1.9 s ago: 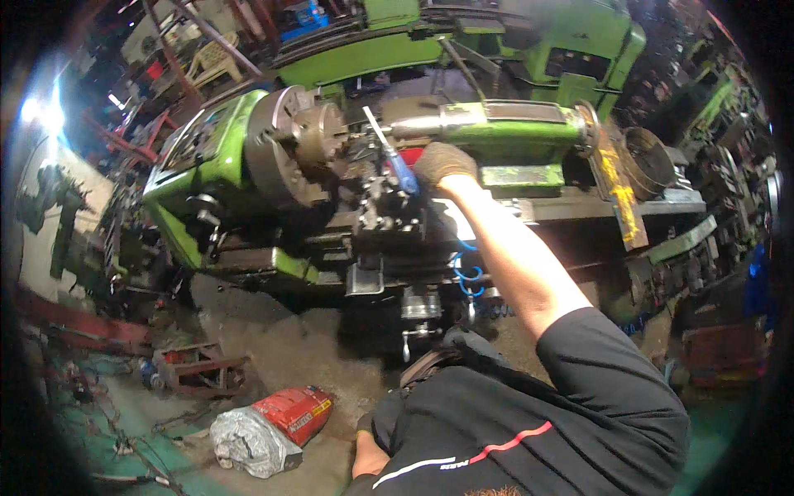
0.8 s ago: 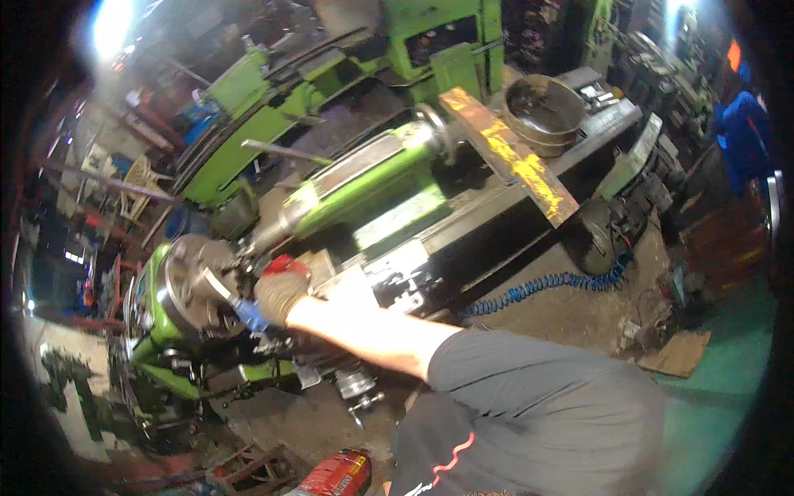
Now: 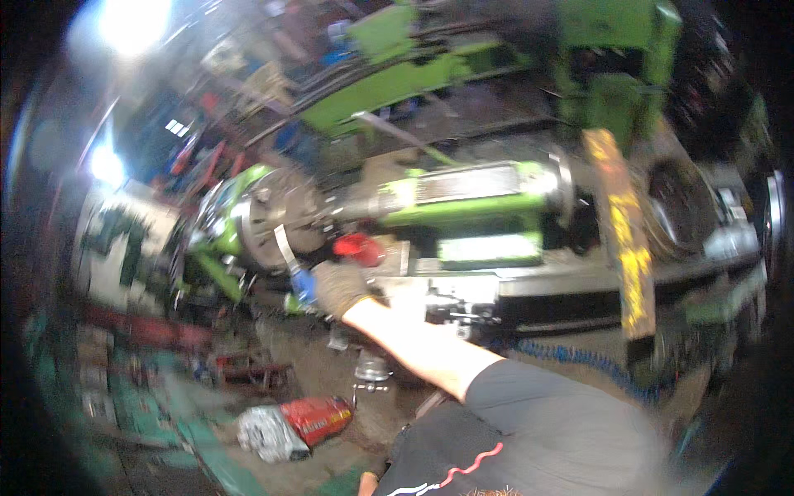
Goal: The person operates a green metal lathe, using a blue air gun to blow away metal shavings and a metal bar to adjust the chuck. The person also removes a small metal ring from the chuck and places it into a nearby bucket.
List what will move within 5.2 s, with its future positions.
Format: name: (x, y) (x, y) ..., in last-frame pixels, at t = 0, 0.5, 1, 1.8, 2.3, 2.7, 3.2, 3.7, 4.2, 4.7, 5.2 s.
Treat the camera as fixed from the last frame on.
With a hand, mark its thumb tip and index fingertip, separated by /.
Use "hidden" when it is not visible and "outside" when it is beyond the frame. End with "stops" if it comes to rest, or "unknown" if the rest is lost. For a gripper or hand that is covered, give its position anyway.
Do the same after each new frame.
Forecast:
left hand: (390, 437)/(390, 436) (397, 438)/(397, 437) (373, 429)/(373, 423) (381, 431)/(382, 430) (378, 427)/(380, 427) (375, 423)/(378, 423) (377, 421)/(381, 422) (372, 424)/(377, 424) (360, 432)/(367, 433) (364, 429)/(370, 430) (365, 426)/(372, 428)
right hand: (319, 283)/(325, 284) (334, 265)/(342, 262) (349, 262)/(362, 249) (367, 251)/(379, 247) (363, 254)/(378, 246) (365, 250)/(381, 246) (360, 250)/(375, 246) (357, 248)/(370, 234) (365, 247)/(379, 237) (367, 238)/(379, 231) (355, 262)/(367, 257)

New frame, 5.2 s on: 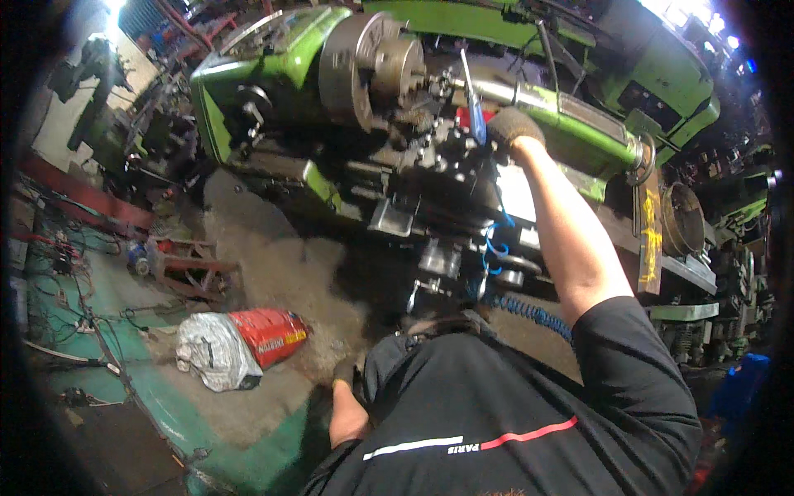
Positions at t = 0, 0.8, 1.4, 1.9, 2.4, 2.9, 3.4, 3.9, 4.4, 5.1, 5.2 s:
left hand: (355, 351)/(357, 355) (377, 356)/(375, 360) (383, 367)/(377, 370) (386, 378)/(379, 380) (390, 375)/(385, 376) (374, 348)/(369, 345) (358, 342)/(355, 338) (348, 348)/(344, 348) (349, 344)/(346, 347) stops
right hand: (490, 134)/(495, 136) (472, 130)/(470, 131) (474, 125)/(469, 126) (478, 119)/(473, 120) (479, 126)/(476, 126) (484, 127)/(490, 131) (501, 131)/(507, 137) (500, 128)/(508, 130) (495, 124)/(503, 126) stops

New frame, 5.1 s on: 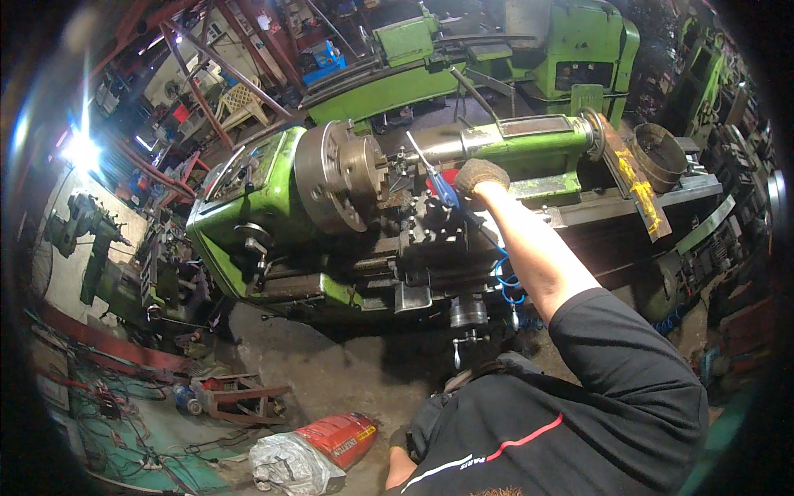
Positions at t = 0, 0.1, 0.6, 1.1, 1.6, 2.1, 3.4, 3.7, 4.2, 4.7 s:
left hand: (412, 421)/(412, 426) (413, 420)/(414, 426) (410, 422)/(414, 429) (422, 441)/(424, 444) (413, 408)/(412, 408) (412, 380)/(412, 382) (427, 379)/(426, 380) (378, 338)/(390, 334) (353, 303)/(356, 303) (357, 301)/(356, 303)
right hand: (465, 182)/(468, 178) (459, 182)/(464, 178) (461, 178)/(465, 175) (567, 287)/(566, 286) (588, 392)/(591, 389) (571, 358)/(574, 358) (572, 400)/(577, 401) (572, 399)/(575, 405) (573, 389)/(580, 392) (570, 396)/(577, 400)

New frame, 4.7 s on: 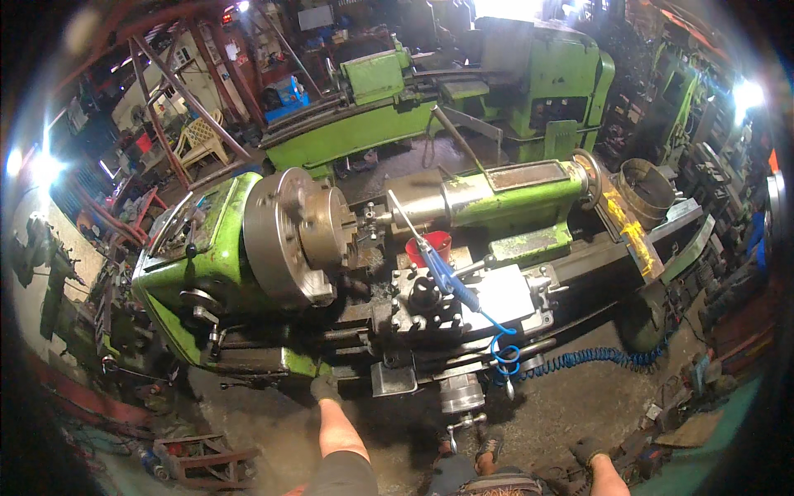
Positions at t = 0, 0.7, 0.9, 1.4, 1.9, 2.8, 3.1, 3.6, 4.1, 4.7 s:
thin metal lathe control lever with black knob: (319, 366) (330, 389) stops
left hand: (324, 373)/(324, 375) (361, 408)/(349, 407) (369, 402)/(360, 401) (424, 395)/(413, 392) (438, 421)/(428, 420) (430, 491)/(424, 494) (372, 427)/(363, 420) (393, 268)/(380, 258) (408, 254)/(402, 258) (412, 254)/(404, 257)
right hand: (570, 447)/(577, 447) (578, 433)/(584, 429) (588, 352)/(589, 340) (446, 240)/(457, 242) (437, 258)/(440, 255) (432, 251)/(434, 243) (460, 221)/(459, 228) (443, 243)/(443, 238) (448, 249)/(444, 246) (450, 256)/(453, 257)

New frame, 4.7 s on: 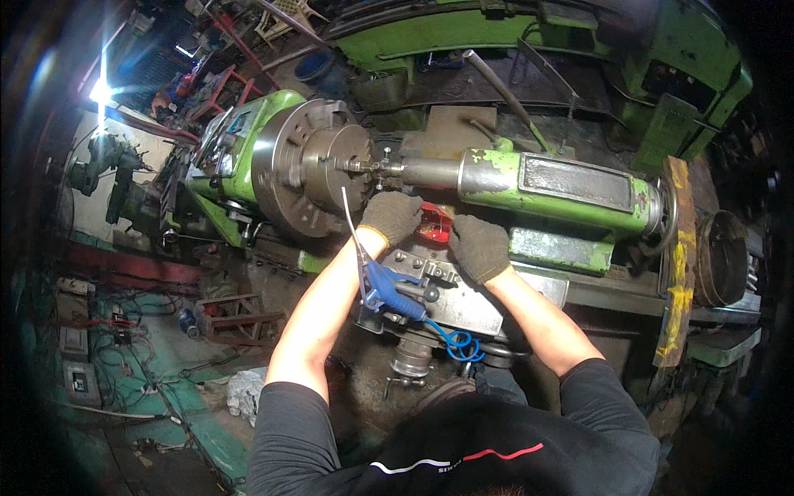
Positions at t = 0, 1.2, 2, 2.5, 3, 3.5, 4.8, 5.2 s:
small red-handled brush: (437, 211) (437, 212) (438, 211) (477, 197) (390, 148) (382, 148) hidden hidden
left hand: (419, 214)/(413, 211) (425, 218)/(421, 210) (424, 214)/(420, 210) (407, 212)/(400, 209) (412, 271)/(392, 252) (408, 268)/(393, 245) (399, 270)/(378, 242) (398, 271)/(379, 245)
right hand: (452, 234)/(458, 233) (455, 240)/(457, 239) (450, 239)/(454, 236) (511, 201)/(508, 193) (411, 145)/(411, 135) (388, 145)/(394, 131) (379, 154)/(378, 148) (375, 156)/(378, 151)

